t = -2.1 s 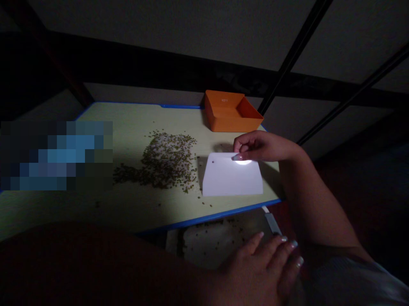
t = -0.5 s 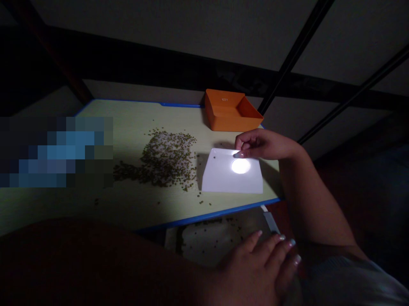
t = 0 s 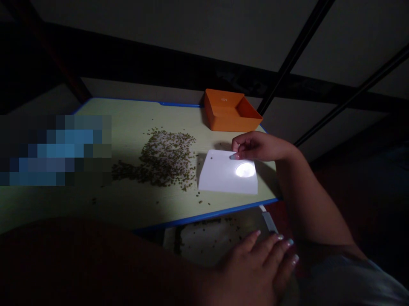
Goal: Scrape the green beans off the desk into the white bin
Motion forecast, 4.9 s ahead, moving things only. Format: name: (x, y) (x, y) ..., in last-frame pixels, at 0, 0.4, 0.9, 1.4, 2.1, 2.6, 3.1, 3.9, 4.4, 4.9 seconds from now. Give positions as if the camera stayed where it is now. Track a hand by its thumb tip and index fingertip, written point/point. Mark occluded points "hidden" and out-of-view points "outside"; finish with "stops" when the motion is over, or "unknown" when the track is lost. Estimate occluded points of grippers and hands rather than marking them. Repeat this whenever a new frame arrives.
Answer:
white plastic scraper: (228, 172) (224, 175) (220, 182) (219, 187) (220, 187) (221, 189) (233, 148) (224, 180) (228, 174) (232, 154)
right hand: (233, 161)/(239, 159) (229, 164)/(233, 161) (223, 168)/(226, 166) (222, 172)/(226, 171) (221, 172)/(224, 171) (221, 172)/(223, 171) (247, 137)/(250, 136) (231, 169)/(243, 162) (235, 164)/(247, 159) (245, 144)/(255, 143)

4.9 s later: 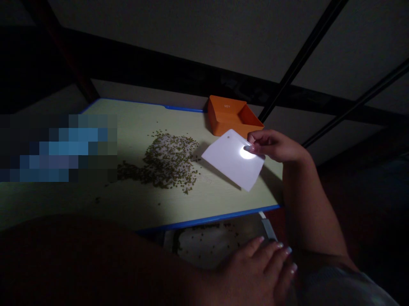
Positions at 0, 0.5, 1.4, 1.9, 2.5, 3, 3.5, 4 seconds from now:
white plastic scraper: (234, 159) (228, 179) (232, 173) (236, 166) (234, 163) (230, 163) (238, 153) (245, 142)
white bin: (219, 252) (219, 251) (219, 251) (218, 251) (217, 250) (217, 250) (216, 246) (226, 245)
right hand: (248, 150)/(257, 150) (237, 169)/(248, 164) (240, 165)/(251, 163) (243, 159)/(252, 159) (244, 152)/(253, 155) (238, 155)/(245, 156) (248, 147)/(254, 149) (253, 135)/(260, 137)

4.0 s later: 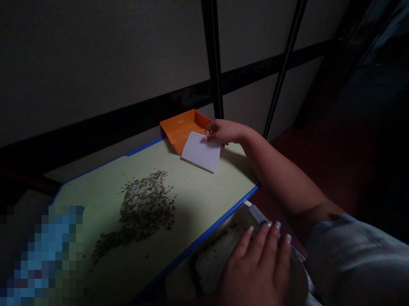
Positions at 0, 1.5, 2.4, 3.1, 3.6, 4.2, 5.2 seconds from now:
white plastic scraper: (202, 151) (208, 145) (205, 148) stops
right hand: (205, 141)/(211, 140) (204, 131)/(205, 132) (200, 133)/(202, 134) stops

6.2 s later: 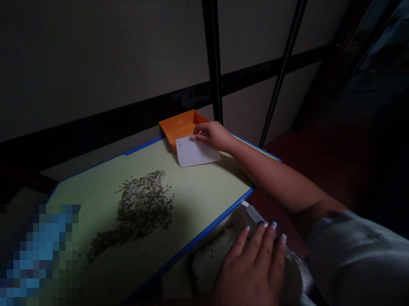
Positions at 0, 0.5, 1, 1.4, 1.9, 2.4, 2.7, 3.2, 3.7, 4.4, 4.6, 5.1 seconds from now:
white plastic scraper: (197, 151) (193, 155) (187, 164) (186, 168) (186, 170) (187, 175) (189, 176) (187, 179) (186, 175) (190, 176) stops
right hand: (193, 137)/(194, 138) (189, 141)/(191, 142) (183, 151)/(185, 152) (181, 154)/(183, 155) (181, 154)/(185, 156) (181, 158)/(185, 160) (183, 160)/(186, 160) (181, 162)/(184, 162) (180, 160)/(183, 160) (183, 159)/(186, 160) stops

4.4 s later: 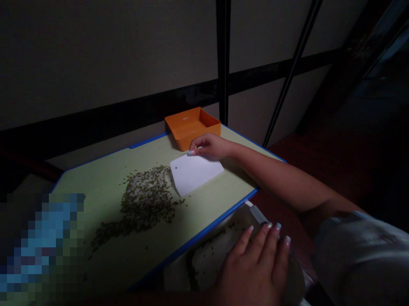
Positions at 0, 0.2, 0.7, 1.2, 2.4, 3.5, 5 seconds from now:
white plastic scraper: (195, 173) (196, 172) (197, 175) (202, 177) (199, 181) (198, 179) (194, 182)
left hand: (286, 272)/(288, 242) (285, 272)/(288, 241) (287, 272)/(288, 243) (288, 270)/(291, 242) (289, 270)/(290, 240) (286, 267)/(290, 241) (286, 264)/(290, 242)
right hand: (188, 155)/(192, 156) (189, 155)/(193, 156) (190, 157)/(195, 158) (193, 164)/(201, 162) (191, 167)/(199, 166) (191, 167)/(200, 164) (187, 169)/(196, 168)

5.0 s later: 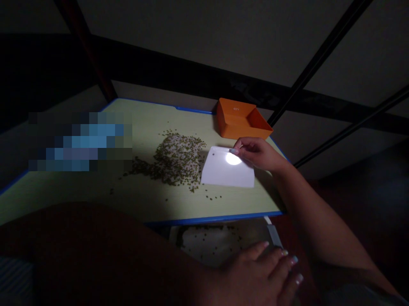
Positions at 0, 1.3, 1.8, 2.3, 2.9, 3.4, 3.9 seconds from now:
white plastic scraper: (229, 167) (230, 175) (224, 178) (213, 179) (217, 190) (225, 193) (229, 193)
left hand: (295, 293)/(299, 276) (293, 296)/(300, 277) (293, 296)/(299, 276) (294, 295)/(298, 277) (297, 296)/(299, 277) (294, 301)/(301, 275) outside/(300, 277)
right hand: (232, 152)/(236, 156) (232, 159)/(236, 161) (227, 165)/(232, 165) (217, 165)/(221, 166) (220, 176)/(224, 174) (226, 178)/(234, 177) (231, 177)/(237, 176)

